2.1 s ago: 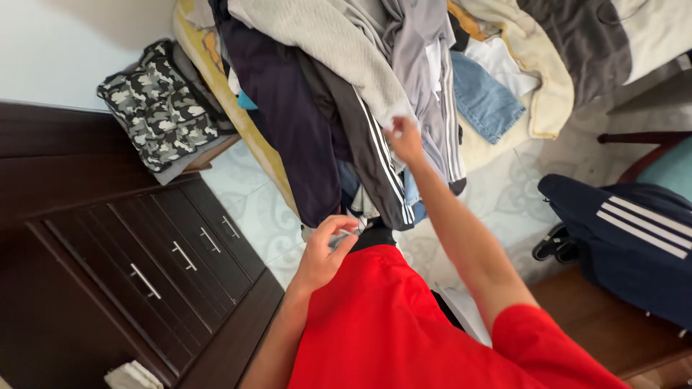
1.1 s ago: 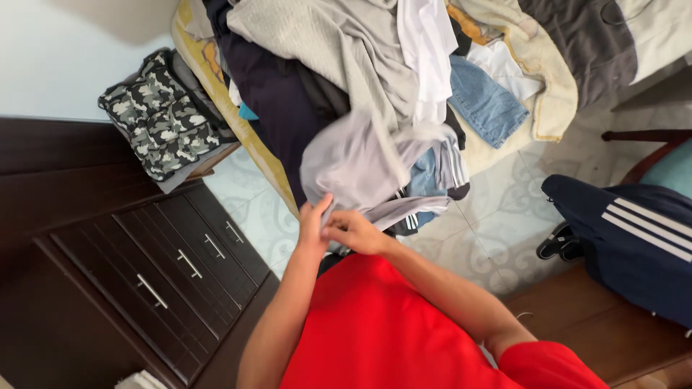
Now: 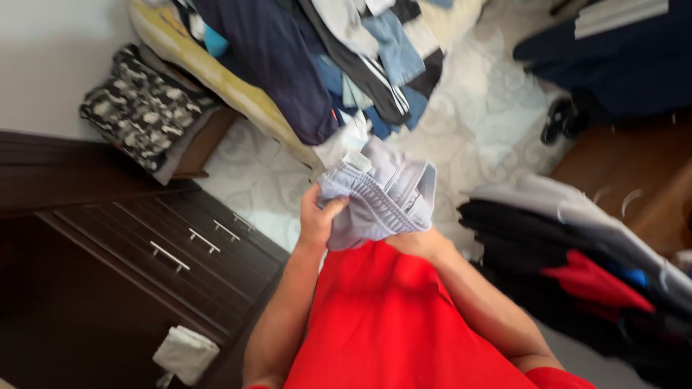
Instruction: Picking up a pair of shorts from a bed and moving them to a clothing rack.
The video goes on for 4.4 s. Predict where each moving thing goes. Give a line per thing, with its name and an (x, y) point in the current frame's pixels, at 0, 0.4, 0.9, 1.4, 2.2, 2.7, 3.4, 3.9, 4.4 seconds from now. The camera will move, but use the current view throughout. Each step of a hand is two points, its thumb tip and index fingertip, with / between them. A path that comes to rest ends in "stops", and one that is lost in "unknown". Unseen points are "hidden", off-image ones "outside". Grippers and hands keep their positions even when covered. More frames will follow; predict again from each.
light grey track pants with white stripes: (378, 197) (426, 250) (493, 309) (475, 296) (484, 310) (445, 253) (460, 271) (481, 246) (440, 126)
left hand: (346, 198)/(343, 183) (385, 245)/(382, 247) (427, 304)/(435, 269) (385, 261)/(389, 255) (460, 293)/(457, 270) (373, 208)/(381, 195) (395, 244)/(404, 228) (417, 191)/(429, 190) (293, 155)/(323, 147)
right hand: (376, 228)/(366, 198) (470, 242)/(474, 224) (491, 298)/(496, 299) (544, 303)/(551, 312) (501, 320)/(513, 313) (523, 269)/(515, 260) (534, 292)/(528, 281) (572, 222)/(564, 217) (556, 217)/(523, 153)

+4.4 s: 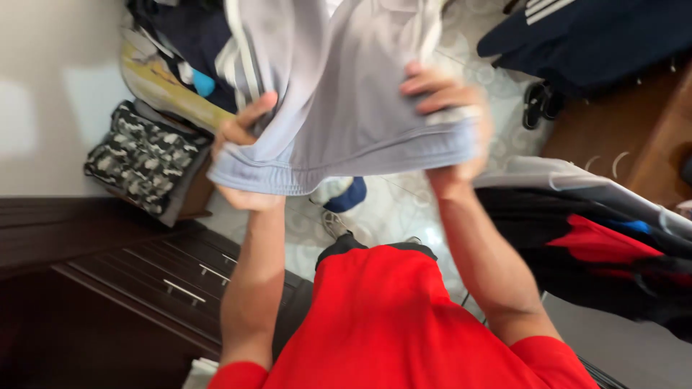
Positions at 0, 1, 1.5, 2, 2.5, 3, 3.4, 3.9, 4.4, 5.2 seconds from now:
light grey track pants with white stripes: (341, 97) (296, 97) (290, 92) (298, 102) (305, 108) (308, 107) (309, 114) (320, 118) (304, 125) (308, 115)
left hand: (231, 152)/(256, 140) (326, 164)/(326, 173) (288, 149)/(284, 133) (329, 169)/(327, 153) (328, 163)/(332, 168) (341, 171)/(348, 174) (358, 180)/(359, 190) (357, 192)/(346, 192) (289, 163)/(289, 166) (275, 137)/(274, 142)
right hand: (457, 155)/(426, 109) (330, 151)/(335, 133) (341, 149)/(335, 141) (334, 152)/(332, 150) (342, 158)/(345, 160) (352, 171)/(346, 168) (338, 169)/(328, 157) (314, 139)/(312, 130) (350, 170)/(354, 169) (397, 127)/(396, 129)

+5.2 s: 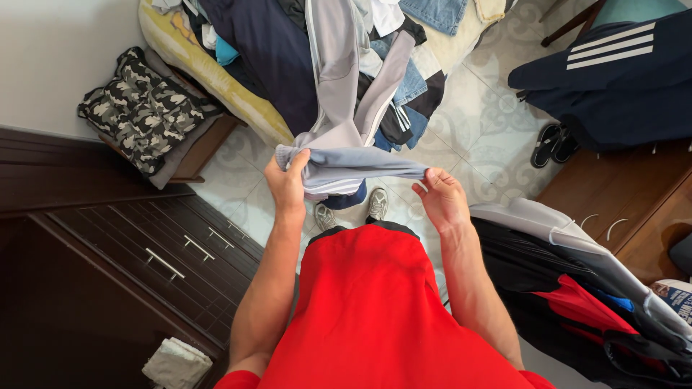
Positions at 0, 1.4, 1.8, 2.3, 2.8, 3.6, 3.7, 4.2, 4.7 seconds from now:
left hand: (305, 151)/(302, 155) (320, 188)/(327, 187) (315, 193)/(320, 193) (310, 185)/(298, 177) (342, 186)/(342, 192) (310, 175)/(320, 168) (309, 169)/(319, 162) (331, 179)/(340, 172) (294, 170)/(335, 159)
right hand: (431, 171)/(429, 173) (356, 202)/(348, 194) (380, 190)/(370, 176) (358, 174)/(358, 163) (353, 184)/(348, 179) (388, 150)/(392, 142) (393, 150)/(400, 134) (362, 180)/(359, 160) (364, 176)/(363, 173)

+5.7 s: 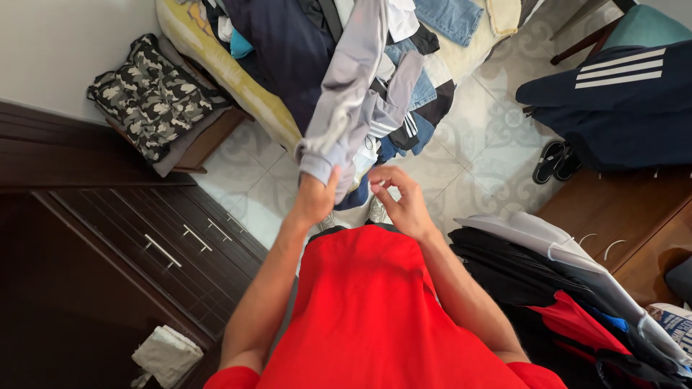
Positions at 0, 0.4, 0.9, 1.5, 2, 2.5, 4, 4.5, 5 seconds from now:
light grey track pants with white stripes: (344, 113) (355, 124) (354, 127) (363, 143) (364, 147) (377, 148) (359, 155) (360, 163) (356, 165)
left hand: (338, 168)/(333, 148) (355, 186)/(353, 176) (363, 198)/(358, 189) (368, 220)/(365, 202) (379, 222)/(383, 210) (369, 206)/(374, 204) (323, 178)/(319, 159) (377, 221)/(379, 206) (319, 196)/(328, 185)
right hand: (372, 189)/(371, 180) (359, 184)/(362, 173) (369, 193)/(369, 191) (387, 164)/(388, 162) (361, 200)/(352, 189) (355, 202)/(347, 193) (447, 174)/(441, 172) (347, 195)/(348, 160) (358, 198)/(344, 187)

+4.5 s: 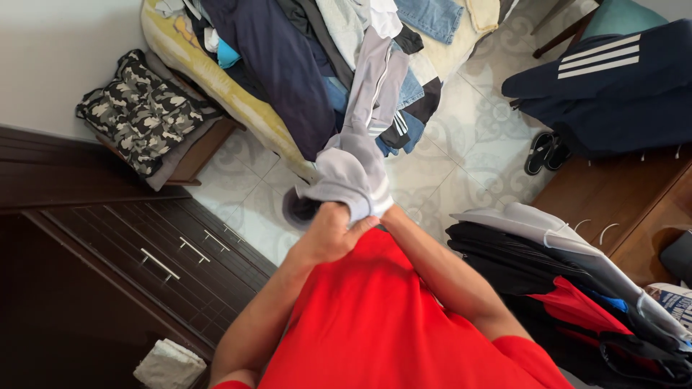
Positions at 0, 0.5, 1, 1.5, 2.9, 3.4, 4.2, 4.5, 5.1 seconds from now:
light grey track pants with white stripes: (355, 162) (351, 164) (344, 156) (332, 147) (356, 144) (354, 160) (345, 155) (350, 144) (353, 151)
left hand: (375, 219)/(376, 203) (316, 197)/(324, 185) (295, 183)/(305, 174) (280, 172)/(292, 162) (347, 186)/(339, 185) (315, 184)/(308, 181) (347, 179)/(350, 167) (319, 173)/(342, 146) (335, 174)/(291, 156)
right hand: (344, 195)/(343, 160) (355, 197)/(340, 187) (373, 193)/(366, 187) (355, 186)/(350, 170) (353, 191)/(349, 182) (364, 182)/(363, 172) (374, 166)/(378, 158) (343, 192)/(360, 160) (401, 158)/(400, 138)

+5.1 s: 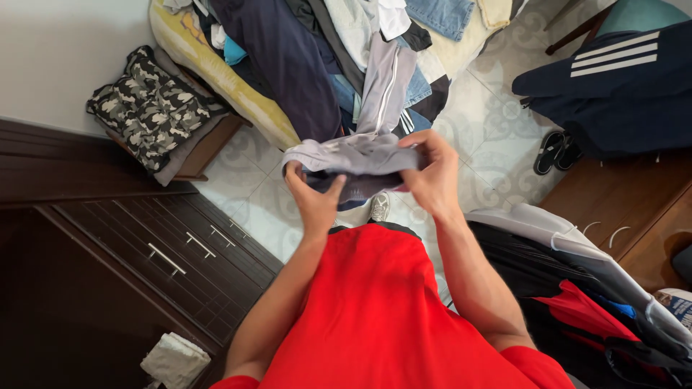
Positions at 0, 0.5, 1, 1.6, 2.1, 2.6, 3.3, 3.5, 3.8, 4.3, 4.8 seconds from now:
light grey track pants with white stripes: (359, 153) (379, 168) (380, 162) (357, 154) (384, 156) (415, 163) (358, 172) (327, 171) (320, 198) (325, 198) (345, 171)
left hand: (340, 176)/(297, 158) (380, 181)/(382, 192) (361, 182)/(376, 180) (285, 130)/(318, 118) (358, 180)/(351, 161) (319, 180)/(339, 172) (342, 172)/(347, 159) (322, 191)/(333, 178) (275, 200)/(288, 184) (280, 190)/(308, 153) (332, 173)/(336, 171)
right hand: (408, 161)/(407, 141) (436, 146)/(447, 150) (377, 180)/(386, 153) (388, 172)/(384, 165) (409, 164)/(412, 148) (513, 133)/(508, 128) (352, 232)/(354, 212) (393, 167)/(393, 166) (372, 172)/(369, 180) (358, 193)/(350, 184) (408, 161)/(410, 163)

